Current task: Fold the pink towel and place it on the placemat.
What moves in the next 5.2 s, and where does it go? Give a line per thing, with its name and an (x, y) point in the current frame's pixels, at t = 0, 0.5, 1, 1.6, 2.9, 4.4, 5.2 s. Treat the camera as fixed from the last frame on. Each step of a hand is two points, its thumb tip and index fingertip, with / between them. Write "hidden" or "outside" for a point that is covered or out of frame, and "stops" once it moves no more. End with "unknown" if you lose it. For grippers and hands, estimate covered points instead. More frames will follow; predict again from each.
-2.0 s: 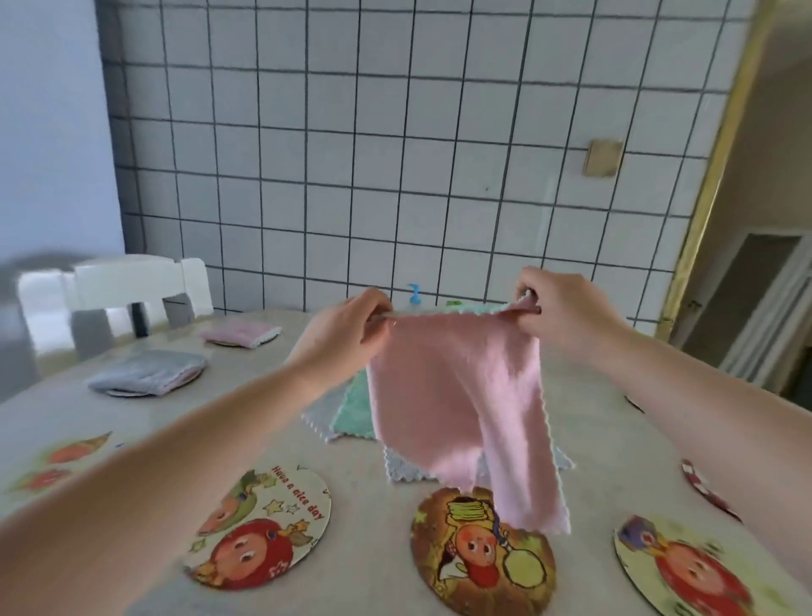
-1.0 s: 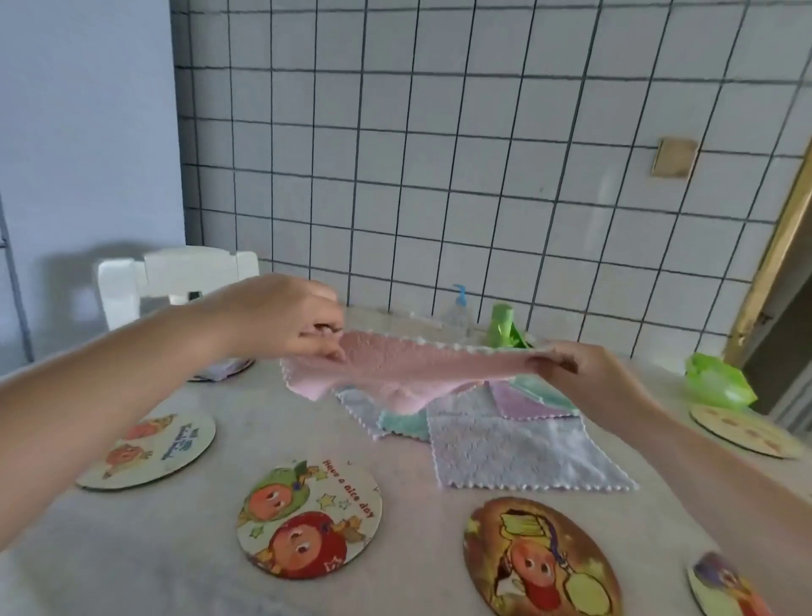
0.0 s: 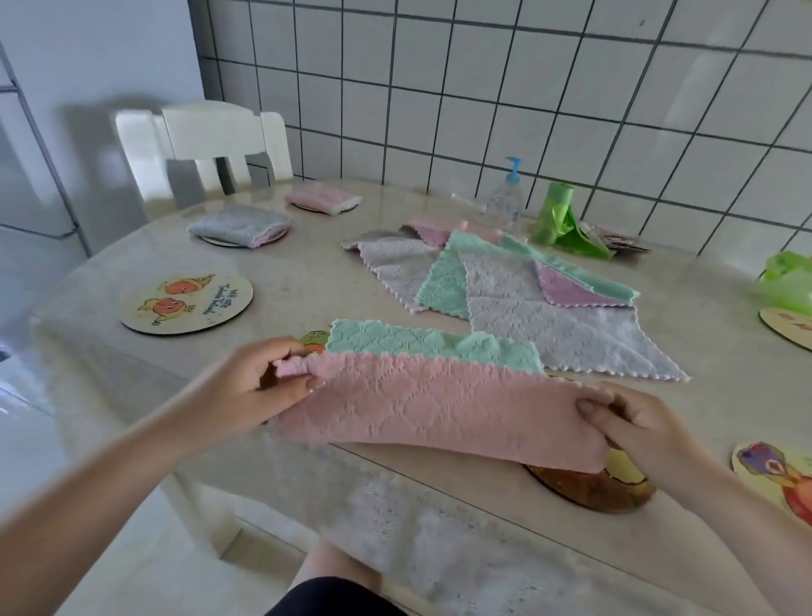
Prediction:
pink towel with mint-green reverse: (438, 400) (437, 382) (436, 372) (436, 371) (439, 372) (453, 382) (420, 402)
left hand: (326, 384)/(315, 383) (342, 333)/(339, 332) (351, 319)/(347, 298) (342, 325)/(356, 313) (380, 376)/(388, 343) (369, 354)/(385, 365) (353, 436)/(395, 404)
right hand: (569, 398)/(561, 406) (539, 357)/(536, 355) (532, 346)/(537, 335) (531, 359)/(522, 340) (493, 367)/(499, 334) (492, 350)/(462, 309) (486, 441)/(450, 413)

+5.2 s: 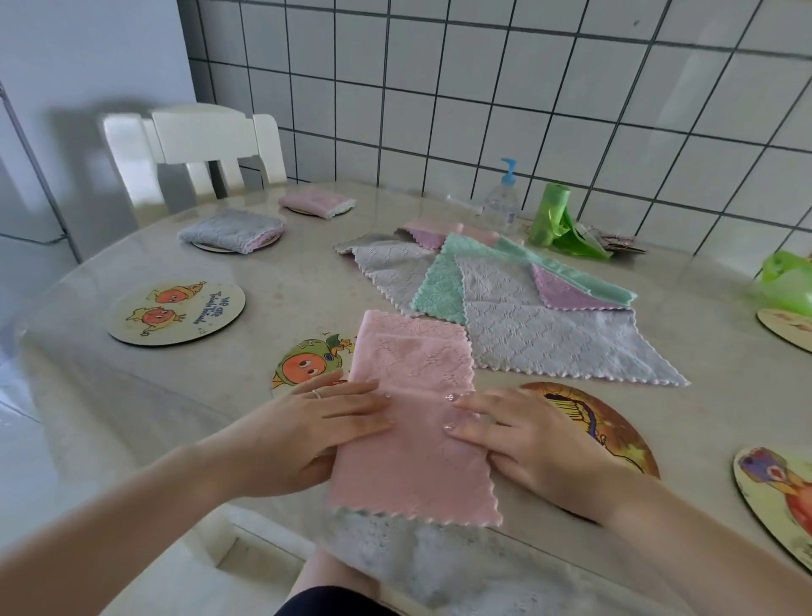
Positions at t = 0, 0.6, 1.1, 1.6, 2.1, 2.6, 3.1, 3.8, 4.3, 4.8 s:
pink towel with mint-green reverse: (416, 413) (419, 393) (419, 380) (422, 376) (419, 374) (423, 375) (418, 375) (413, 370) (309, 320) (191, 300)
left hand: (348, 448)/(391, 415) (370, 381)/(372, 381) (377, 342)/(394, 304) (388, 341)/(392, 320) (386, 355)/(384, 334) (395, 339)/(406, 313) (405, 352)/(386, 316) (368, 363)/(384, 332) (246, 315)/(272, 279) (125, 289)/(163, 267)
right hand: (484, 452)/(447, 424) (480, 411)/(468, 413) (467, 374)/(447, 343) (464, 363)/(453, 331) (452, 377)/(447, 345) (442, 347)/(445, 316) (436, 365)/(462, 334) (439, 396)/(447, 345) (341, 347)/(339, 310) (202, 317)/(190, 297)

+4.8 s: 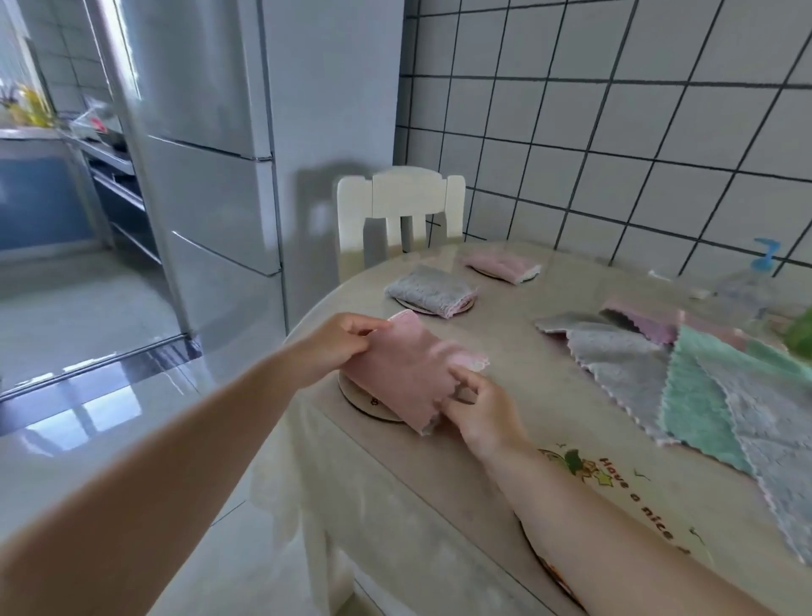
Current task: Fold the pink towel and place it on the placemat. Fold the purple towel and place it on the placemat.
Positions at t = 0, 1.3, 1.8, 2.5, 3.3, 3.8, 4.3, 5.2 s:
purple towel with grey reverse: (768, 425) (768, 425) (768, 425) (771, 442) (752, 411) (802, 294) (704, 553) (673, 567)
left hand: (360, 349)/(390, 331) (508, 352)/(520, 346) outside outside outside outside (734, 551)/(721, 581) (702, 498)/(655, 487)
right hand: (434, 399)/(429, 376) (532, 372)/(526, 334) outside outside outside outside outside outside

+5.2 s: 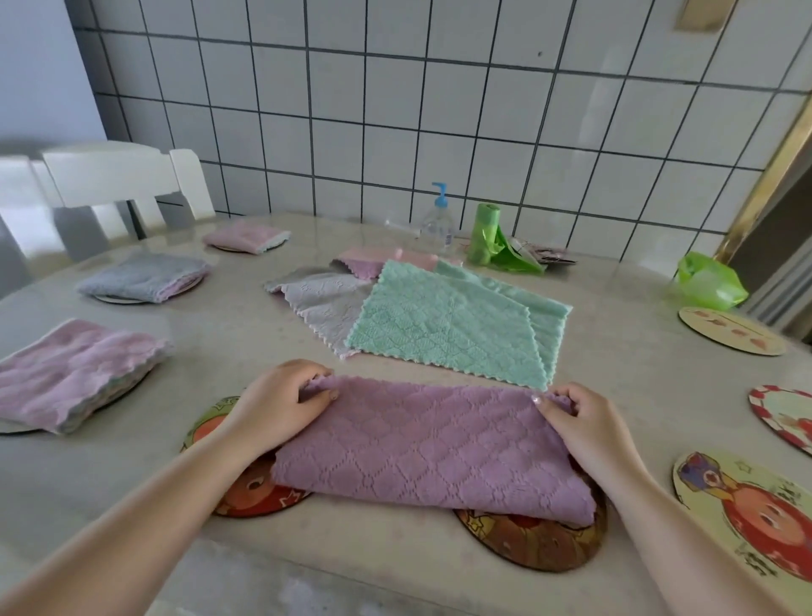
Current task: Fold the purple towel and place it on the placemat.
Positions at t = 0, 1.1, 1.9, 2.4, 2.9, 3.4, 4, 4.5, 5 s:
purple towel with grey reverse: (431, 447) (434, 444) (434, 434) (425, 428) (416, 424) (484, 430) (440, 423) (441, 425) (448, 444)
left hand: (336, 387)/(324, 392) (330, 370)/(302, 389) (418, 447)/(419, 395) (365, 455)/(345, 389) (432, 478)/(442, 467) (391, 436)/(404, 434) (387, 378)/(398, 388) (360, 445)/(395, 448) (371, 497)/(396, 484)
right hand: (535, 399)/(541, 414) (536, 403)/(533, 401) (431, 437)/(418, 404) (491, 445)/(485, 413) (420, 400)/(423, 398) (466, 351)/(457, 334) (484, 399)/(488, 349) (507, 467)/(488, 461) (532, 510)/(501, 495)

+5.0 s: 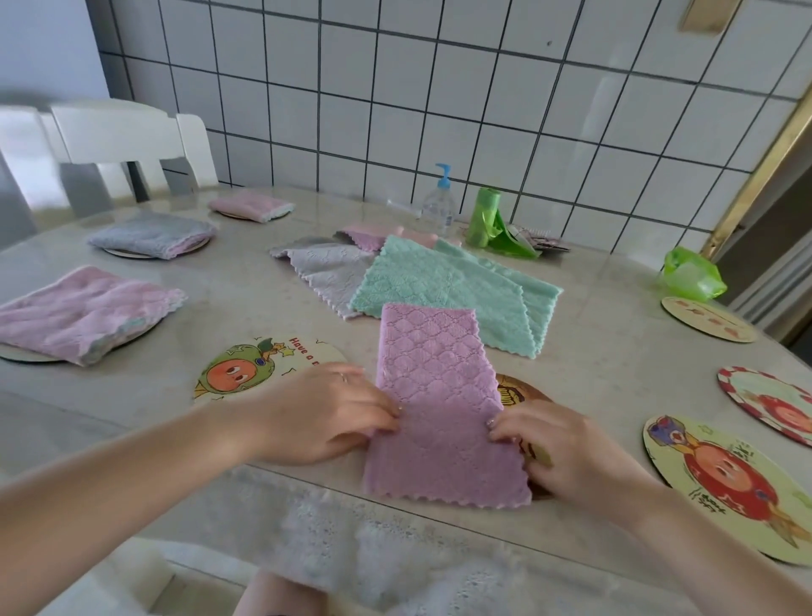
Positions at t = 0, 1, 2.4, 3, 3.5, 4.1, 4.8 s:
purple towel with grey reverse: (440, 404) (438, 406) (431, 287) (437, 292) (448, 309) (448, 300) (114, 337)
left hand: (374, 430)/(395, 424) (369, 461)/(392, 451) (405, 326)/(398, 296) (394, 312)/(408, 283) (419, 337)/(414, 305) (381, 322)/(395, 299) (231, 341)/(256, 318)
right hand: (517, 451)/(490, 436) (517, 461)/(479, 437) (460, 326)/(457, 312) (474, 319)/(470, 297) (450, 337)/(467, 312) (451, 330)/(448, 305) (305, 384)/(294, 358)

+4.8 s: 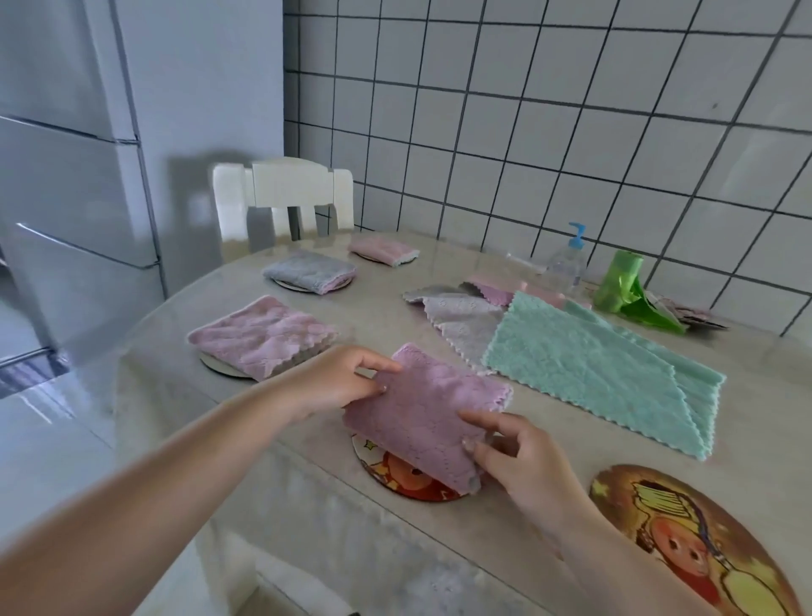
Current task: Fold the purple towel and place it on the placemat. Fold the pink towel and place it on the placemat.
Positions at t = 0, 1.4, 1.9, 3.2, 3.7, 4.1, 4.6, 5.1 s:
purple towel with grey reverse: (425, 413) (434, 453) (420, 453) stops
pink towel with mint-green reverse: (586, 366) (586, 366) (586, 366) (713, 261) (729, 513) (700, 569) (665, 534) (656, 522)
left hand: (388, 386)/(411, 366) (483, 405)/(491, 385) (580, 409)/(545, 387) (639, 130)/(647, 131) (641, 488)/(594, 466) (590, 472)/(574, 474) (567, 429)/(580, 409) (567, 423)/(564, 395)
right hand: (458, 444)/(453, 417) (567, 436)/(568, 413) (645, 440)/(655, 423) outside outside outside outside outside

